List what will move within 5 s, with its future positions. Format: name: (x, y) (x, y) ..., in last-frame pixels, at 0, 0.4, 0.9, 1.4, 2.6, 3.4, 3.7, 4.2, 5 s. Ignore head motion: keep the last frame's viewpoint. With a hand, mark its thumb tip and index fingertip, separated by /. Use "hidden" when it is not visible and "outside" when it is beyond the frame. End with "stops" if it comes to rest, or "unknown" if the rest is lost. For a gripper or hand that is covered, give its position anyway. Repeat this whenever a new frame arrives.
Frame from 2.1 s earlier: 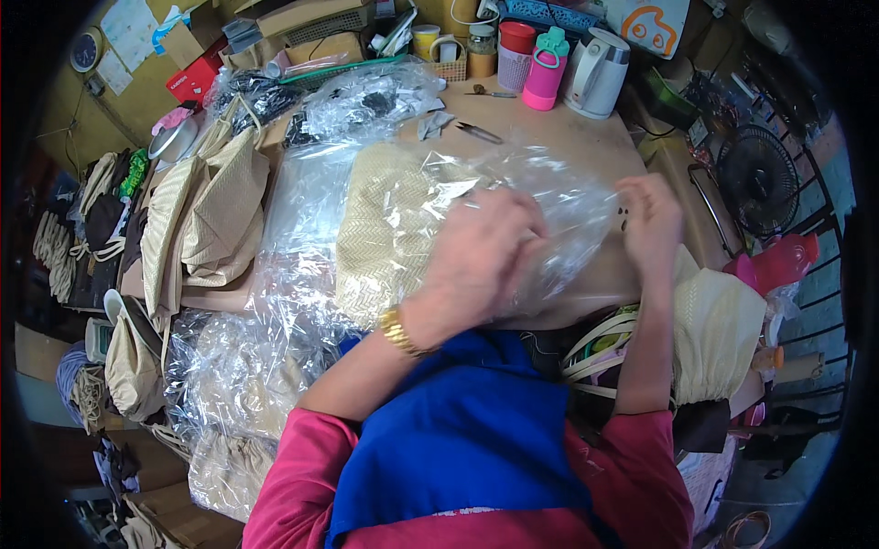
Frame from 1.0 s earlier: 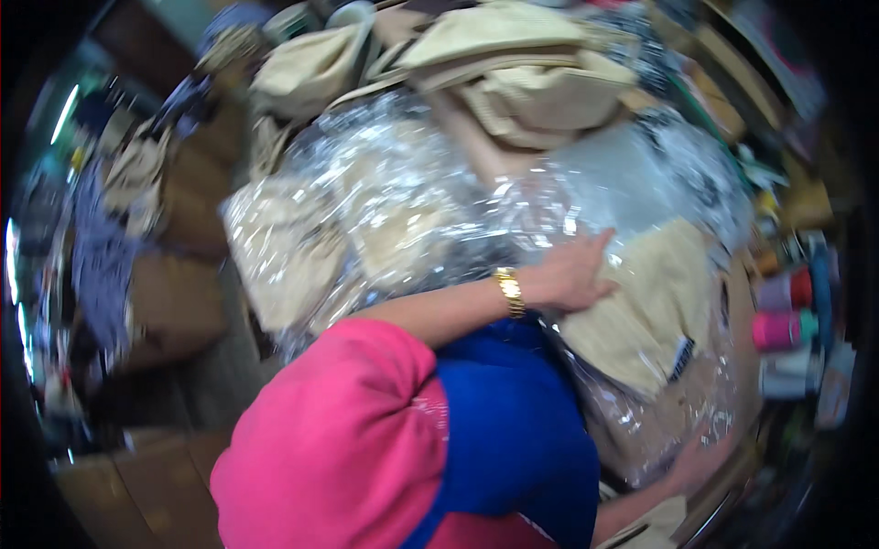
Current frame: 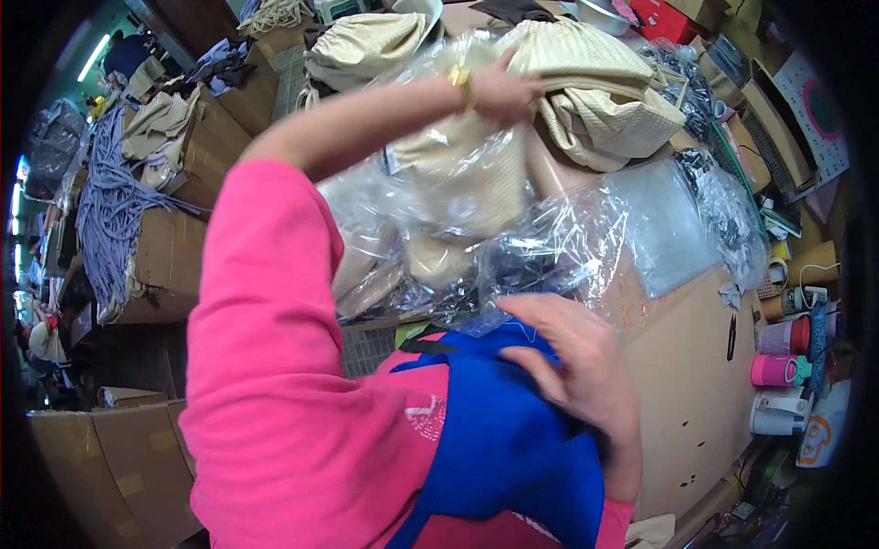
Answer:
cream woven bag in clear plastic sleeve: (460, 158) (439, 183) (439, 179) (466, 182) stops
cream woven bag with brown lining: (574, 52) (574, 52) (574, 52) (569, 53) (713, 282) (702, 287) (693, 200) (682, 329) (680, 320)
black thread snips: (732, 336) (732, 336) (732, 336) (732, 336) (741, 417) (724, 445) (723, 461) (695, 482) (652, 377)
left hand: (501, 113)/(526, 121) (456, 178)/(451, 149) (389, 182)/(361, 163) (514, 84)/(532, 47) (645, 102)/(705, 148) (681, 137)/(717, 173) (726, 48)/(742, 71) (641, 375)/(661, 352) (616, 328)/(604, 326)
right hand: (509, 344)/(507, 298) (635, 395)/(641, 373) (633, 387)/(635, 370) (721, 345)/(731, 342) (743, 370)/(743, 381) (729, 399)/(714, 429) (737, 438)/(715, 443) (707, 460)/(699, 453) (648, 369)/(661, 361)

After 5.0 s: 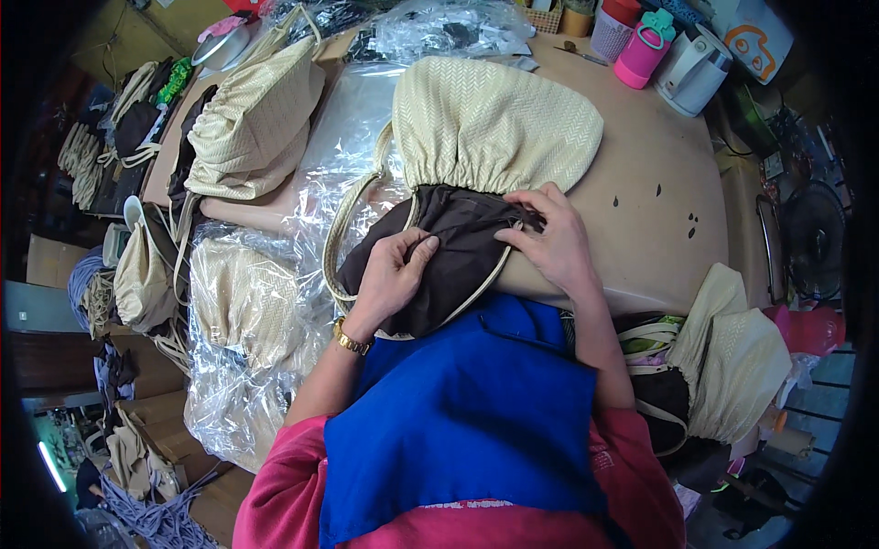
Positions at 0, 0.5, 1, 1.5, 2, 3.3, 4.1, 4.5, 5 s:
cream woven bag with brown lining: (481, 158) (487, 155) (486, 160) (477, 161) (477, 159) (479, 158) (474, 155) (478, 155) (506, 137)
black thread snips: (530, 220) (535, 212) (558, 215) (514, 225) (510, 229) (536, 197) (527, 204) (624, 186) (586, 181)
left hand: (435, 241)/(431, 248) (508, 223)/(499, 181) (492, 218)/(498, 220) (473, 211)/(478, 226) (483, 214)/(483, 229) (479, 213)/(485, 226) (462, 248)/(445, 228) (470, 264)/(444, 261) (456, 260)/(445, 271)
right hand: (513, 223)/(515, 203) (521, 208)/(526, 201) (527, 217)/(530, 203) (522, 239)/(525, 210) (516, 240)/(522, 220) (509, 209)/(532, 175) (503, 198)/(504, 202) (585, 171)/(580, 178) (560, 174)/(560, 165)

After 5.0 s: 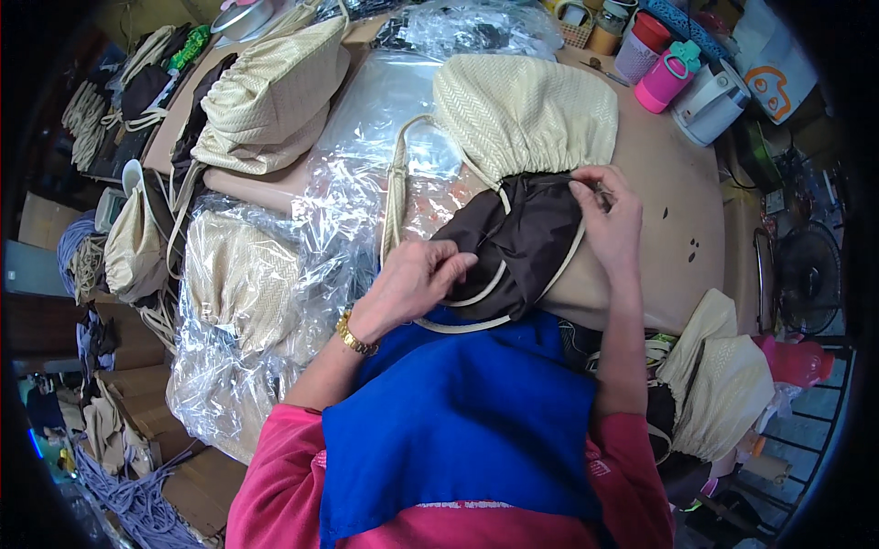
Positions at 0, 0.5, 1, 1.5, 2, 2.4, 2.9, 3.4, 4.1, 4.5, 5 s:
cream woven bag with brown lining: (529, 144) (527, 144) (531, 145) (527, 148) (530, 144) (529, 147) (537, 143) (539, 166) (533, 174) (535, 169) (542, 169)
black thread snips: (602, 196) (544, 217) (547, 228) (507, 242) (552, 263) (576, 273) (602, 284) (639, 287) (642, 174) stops
left hand: (467, 260)/(453, 270) (500, 261)/(490, 215) (474, 224)/(486, 225) (469, 231)/(481, 239) (503, 275)/(499, 254) (411, 202)/(419, 174) (504, 215)/(506, 194) (470, 230)/(488, 202) (469, 300)/(494, 289) (508, 254)/(534, 237) (516, 221)/(514, 218)
right hand: (576, 187)/(576, 178) (511, 218)/(519, 212) (512, 222)/(522, 211) (517, 257)/(520, 235) (537, 259)/(546, 245) (617, 255)/(634, 235) (579, 284)/(583, 280) (612, 289)/(614, 286) (627, 273)/(639, 263) (636, 249)/(645, 234) (650, 179)/(653, 173)

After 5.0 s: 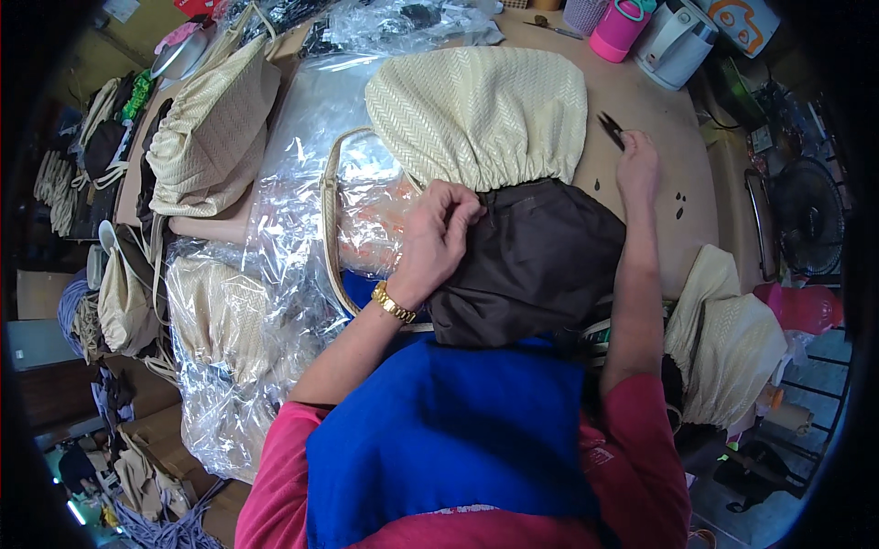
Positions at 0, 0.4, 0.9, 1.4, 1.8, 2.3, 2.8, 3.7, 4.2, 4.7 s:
cream woven bag with brown lining: (492, 148) (490, 148) (488, 151) (483, 148) (478, 145) (481, 154) (480, 139) (511, 63) (506, 121) (505, 106)
black thread snips: (614, 133) (595, 171) (558, 216) (489, 207) (592, 120) (609, 100) stops
left hand: (473, 210)/(470, 207) (485, 224)/(482, 218) (454, 202)/(454, 212) (467, 212)/(459, 218) (434, 281)/(428, 261) (391, 288)/(405, 262) (500, 219)/(492, 208) (592, 147)/(581, 131) (545, 57)/(540, 50) (534, 29)/(534, 10)
right hand: (621, 134)/(623, 128) (572, 170)/(577, 146) (534, 224)/(545, 200) (498, 223)/(510, 220) (593, 136)/(601, 125) (608, 248)/(617, 223) (526, 300)/(527, 286) (492, 86)/(497, 68) (507, 114)/(511, 77) (484, 129)/(468, 102)

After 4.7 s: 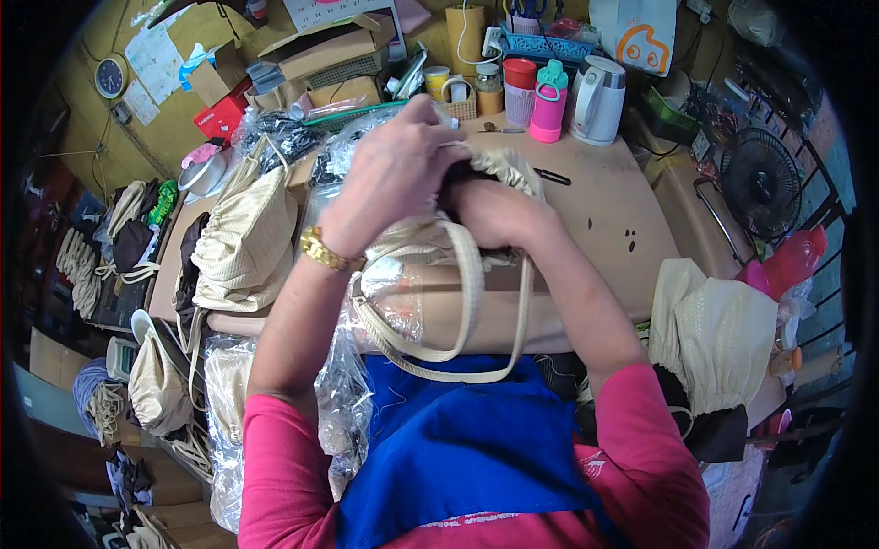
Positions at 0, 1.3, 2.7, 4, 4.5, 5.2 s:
cream woven bag with brown lining: (460, 206) (456, 217) (465, 225) (463, 240) (459, 231) (452, 232)
black thread snips: (552, 176) (552, 176) hidden hidden (554, 273) (538, 272)
left hand: (461, 152)/(460, 138) (506, 284)/(507, 271) (451, 367)/(433, 312) (470, 317)/(440, 273) (459, 306)/(426, 241) (495, 255)/(484, 248)
right hand: (453, 225)/(440, 209) (471, 211)/(476, 177) (556, 175)/(555, 168) (487, 309)/(500, 325) (533, 276)/(539, 259) (519, 265)/(521, 283)

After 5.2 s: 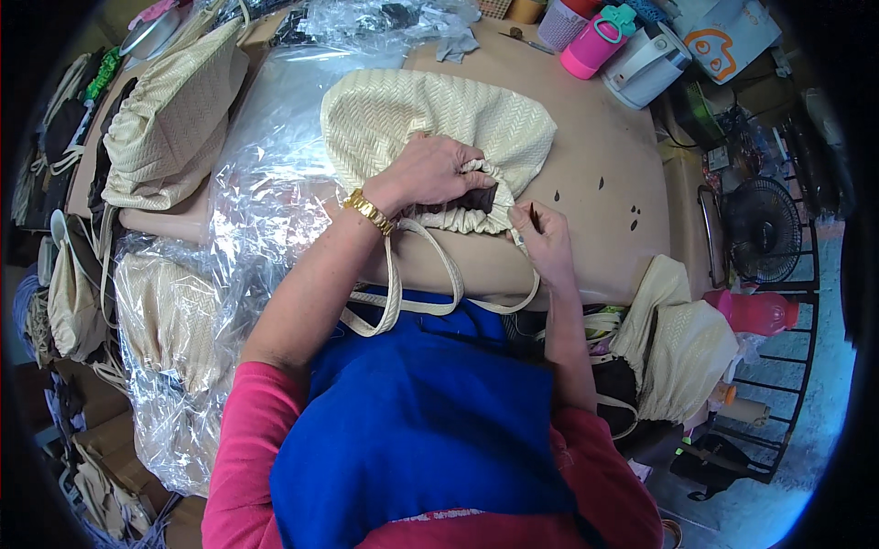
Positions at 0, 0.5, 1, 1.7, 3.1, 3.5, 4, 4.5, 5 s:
cream woven bag with brown lining: (439, 137) (439, 139) (436, 142) (430, 145) (551, 212) (547, 202) stops
black thread snips: (534, 218) (543, 206) (550, 200) (486, 74) stops
thin metal awl: (533, 44) (533, 44) (533, 44) (533, 44) (532, 160) (511, 260) (493, 261) (489, 254) (487, 251)
left hand: (487, 182)/(472, 166) (498, 209)/(505, 199) (500, 208)/(496, 204) (395, 248)/(375, 227) (448, 262)/(476, 224) (445, 264)/(469, 229) stops
right hand: (513, 203)/(507, 223) (515, 198)/(508, 218) (524, 194)/(529, 197) (519, 52)/(522, 46) (521, 189)/(517, 170) (536, 277)/(516, 253) (523, 272)/(507, 254) (517, 254)/(506, 244) (527, 263)/(507, 246)

